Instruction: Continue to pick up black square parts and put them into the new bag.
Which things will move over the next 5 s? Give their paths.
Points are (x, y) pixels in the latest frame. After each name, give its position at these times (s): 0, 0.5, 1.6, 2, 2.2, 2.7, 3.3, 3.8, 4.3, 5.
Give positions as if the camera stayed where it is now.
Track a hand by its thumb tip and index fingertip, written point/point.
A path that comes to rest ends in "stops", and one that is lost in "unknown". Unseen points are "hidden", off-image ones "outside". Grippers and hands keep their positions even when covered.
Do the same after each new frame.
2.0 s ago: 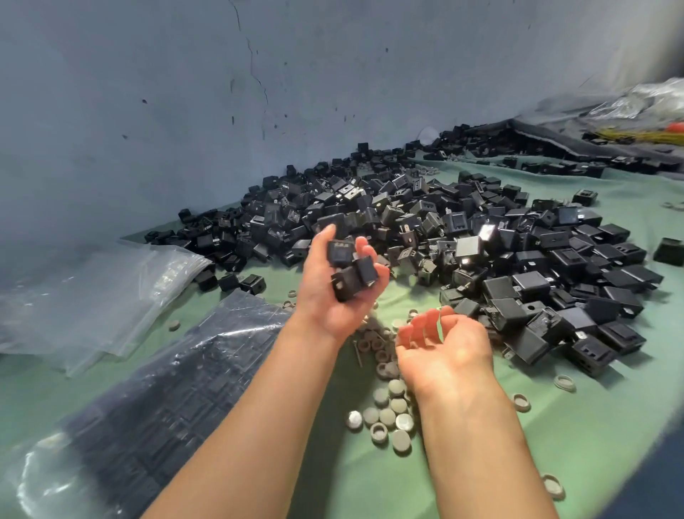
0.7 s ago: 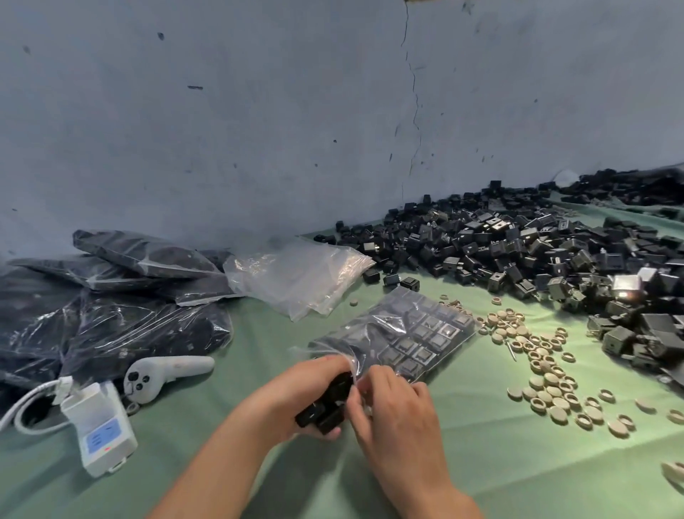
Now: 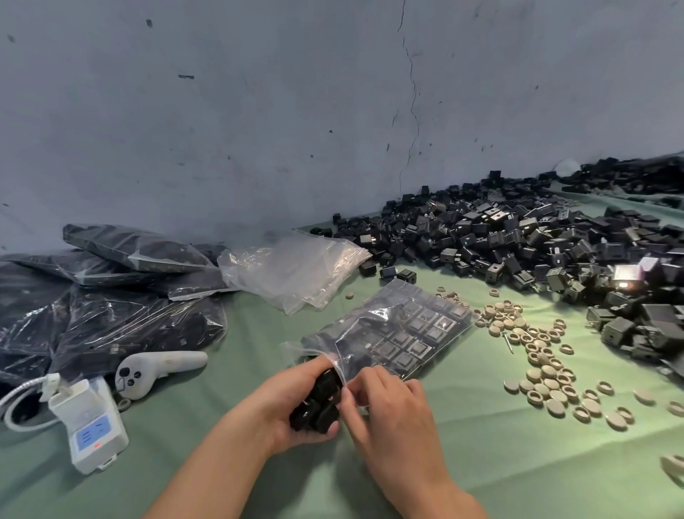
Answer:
handful of black square parts: (317, 402) (309, 397) (322, 365) (333, 361) (336, 362) (291, 396) (325, 371) (316, 379) (306, 388) hidden
left hand: (347, 359)/(347, 383) (325, 353)/(333, 360) (346, 359)/(329, 357) (357, 363)/(356, 338) (358, 352)/(349, 349) (298, 369)/(300, 370) (356, 366)/(339, 340) (355, 366)/(366, 366) (312, 371)/(304, 358) (334, 364)/(338, 336)

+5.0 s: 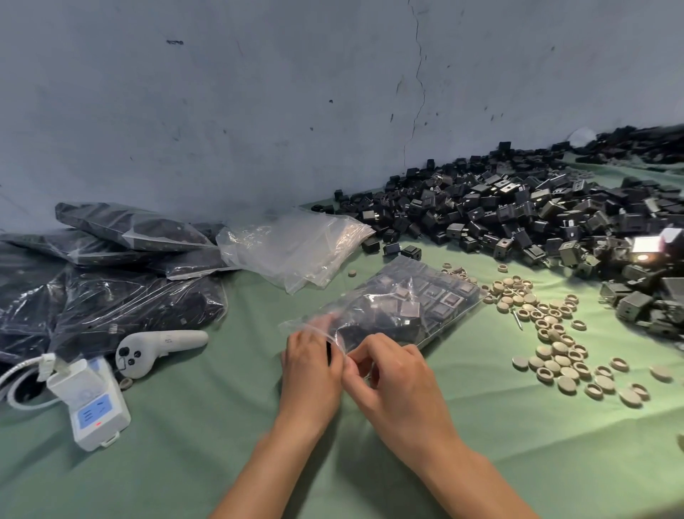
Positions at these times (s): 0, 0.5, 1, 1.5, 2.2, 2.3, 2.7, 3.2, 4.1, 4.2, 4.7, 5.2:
clear zip bag of black parts: (392, 308) (376, 316) stops
handful of black square parts: hidden hidden hidden hidden hidden hidden (521, 236) (488, 302) (469, 362) (471, 361) (455, 349) (449, 357)
black square part: hidden hidden hidden hidden hidden hidden hidden hidden (310, 361) (326, 368) (321, 361) (306, 348)
left hand: (336, 342)/(339, 313) (286, 332)/(309, 318) (554, 267)/(526, 228) (541, 256)/(521, 225) (537, 253)/(524, 231) (536, 251)/(518, 233) (532, 206)/(539, 221) (487, 261)/(501, 274) (300, 364)/(302, 365) (318, 366)/(318, 364) (312, 353)/(324, 348) (300, 345)/(299, 346)
right hand: (342, 363)/(355, 373) (424, 282)/(405, 297) (591, 294)/(584, 290) (583, 281)/(583, 275) (578, 285)/(580, 274) (577, 284)/(578, 273) (578, 267)/(572, 257) (514, 293)/(481, 280) (487, 337)/(475, 319) (488, 336)/(477, 318) (469, 323)/(459, 308) (461, 313)/(450, 319)

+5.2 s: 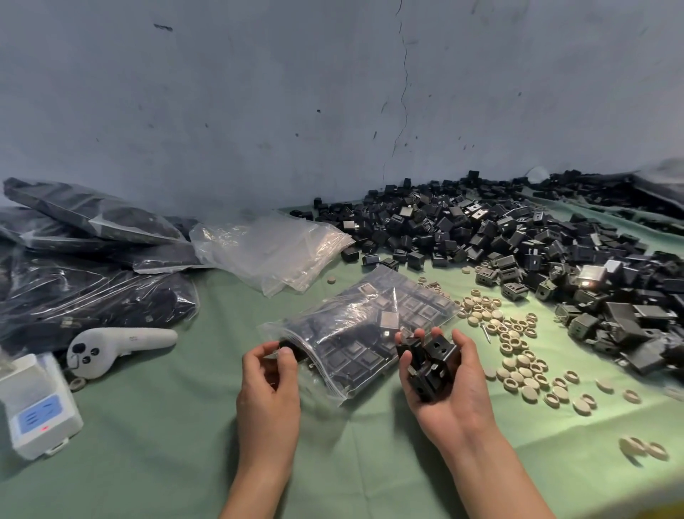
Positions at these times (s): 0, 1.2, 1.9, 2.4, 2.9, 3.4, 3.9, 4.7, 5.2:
clear zip bag of black parts: (358, 332) (359, 336) (353, 323) (358, 315) (358, 313) (363, 311) (366, 312) (370, 314) (362, 317)
handful of black square parts: (430, 365) (432, 381) (416, 358) (410, 367) (403, 371) (401, 373) (403, 369) (403, 371) (397, 365)
left hand: (284, 348)/(283, 349) (308, 377)/(325, 368) (326, 333)/(335, 336) (343, 336)/(341, 337) (348, 334)/(352, 337) (346, 308)/(366, 316) (315, 311)/(323, 308) (311, 295)/(322, 296) (264, 316)/(269, 309)
right hand: (442, 323)/(432, 328) (437, 338)/(431, 342) (418, 316)/(414, 321) (410, 322)/(405, 327) (396, 325)/(392, 331) (394, 325)/(387, 333) (394, 323)/(390, 334) (390, 324)/(389, 334) (393, 315)/(380, 329)

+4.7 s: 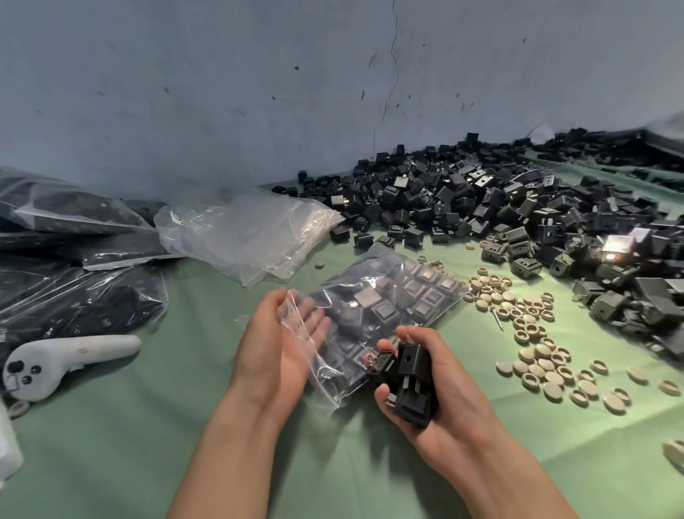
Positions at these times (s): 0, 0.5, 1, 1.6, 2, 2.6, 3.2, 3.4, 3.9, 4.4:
clear zip bag of black parts: (363, 318) (353, 326) (353, 326) (353, 326) (359, 327) (361, 317) (367, 314) (369, 326) (359, 333) (359, 333)
handful of black square parts: (406, 381) (399, 375) (393, 407) (428, 373) (426, 376) (418, 381) (428, 377) (426, 371) (406, 390) (423, 392)
black square part: hidden hidden hidden hidden hidden hidden hidden hidden (374, 371) (270, 359)
left hand: (292, 290)/(306, 288) (234, 319)/(241, 310) (382, 354)/(371, 340) (288, 345)/(293, 344) (290, 317)/(307, 323) (345, 335)/(348, 335) (339, 318)/(364, 325) (297, 331)/(310, 325) (389, 364)/(383, 355) (266, 359)/(271, 362)
right hand: (389, 323)/(387, 336) (392, 313)/(376, 330) (386, 327)/(340, 349) (433, 331)/(416, 323) (429, 336)/(418, 325) (419, 340)/(404, 328) (436, 338)/(414, 335) (428, 335)/(416, 330) (389, 334)/(381, 334) (410, 340)/(407, 339)

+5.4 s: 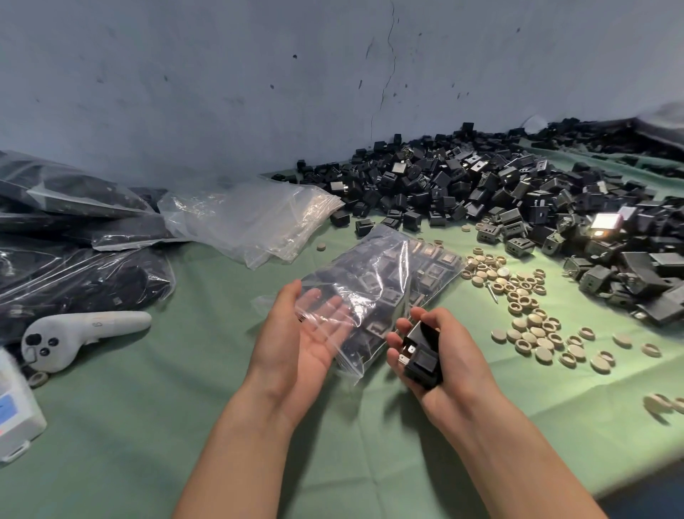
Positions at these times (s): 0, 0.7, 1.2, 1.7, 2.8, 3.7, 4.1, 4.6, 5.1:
clear zip bag of black parts: (369, 292) (370, 296) (381, 288) (387, 281) (386, 281) (386, 288) (386, 288) (378, 283) (374, 280)
handful of black square parts: (421, 353) (419, 362) (414, 334) (411, 334) (412, 327) (422, 384) (424, 373) hidden hidden
black square part: hidden hidden hidden hidden hidden (387, 334) (270, 335) (332, 335) hidden
left hand: (303, 282)/(326, 290) (318, 306)/(325, 295) (345, 301)/(356, 291) (339, 284)/(357, 282) (346, 291)/(350, 287) (417, 355)/(405, 318) (256, 326)/(270, 333) (325, 318)/(327, 319) (312, 298)/(320, 294)
right hand: (410, 313)/(406, 308) (403, 313)/(398, 306) (395, 321)/(400, 279) (393, 320)/(401, 278) (392, 318)/(388, 285) (392, 290)/(362, 315) (403, 301)/(387, 302) (341, 342)/(352, 337) (335, 347)/(350, 351)

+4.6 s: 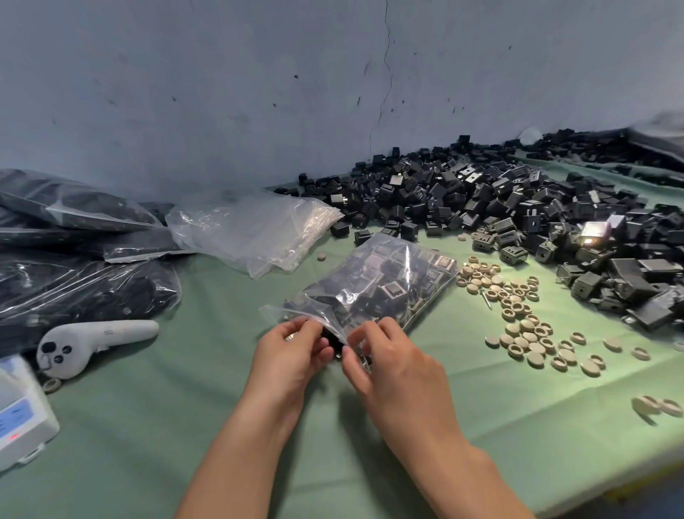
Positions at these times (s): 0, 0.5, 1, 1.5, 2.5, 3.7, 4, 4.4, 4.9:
handful of black square parts: hidden hidden hidden hidden (413, 355) (275, 333) (296, 346) (327, 352) hidden
left hand: (323, 325)/(325, 325) (310, 305)/(318, 301) (306, 296)/(312, 294) (294, 277)/(300, 288) (285, 304)/(295, 301) (284, 327)/(285, 337) (295, 335)/(289, 345) (325, 335)/(327, 333) (327, 309)/(336, 311)
right hand: (337, 346)/(348, 342) (332, 351)/(346, 354) (333, 350)/(344, 356) (333, 350)/(345, 357) (435, 292)/(400, 295) (353, 345)/(355, 327) (336, 372)/(348, 351) (338, 372)/(351, 374) (336, 370)/(348, 374)

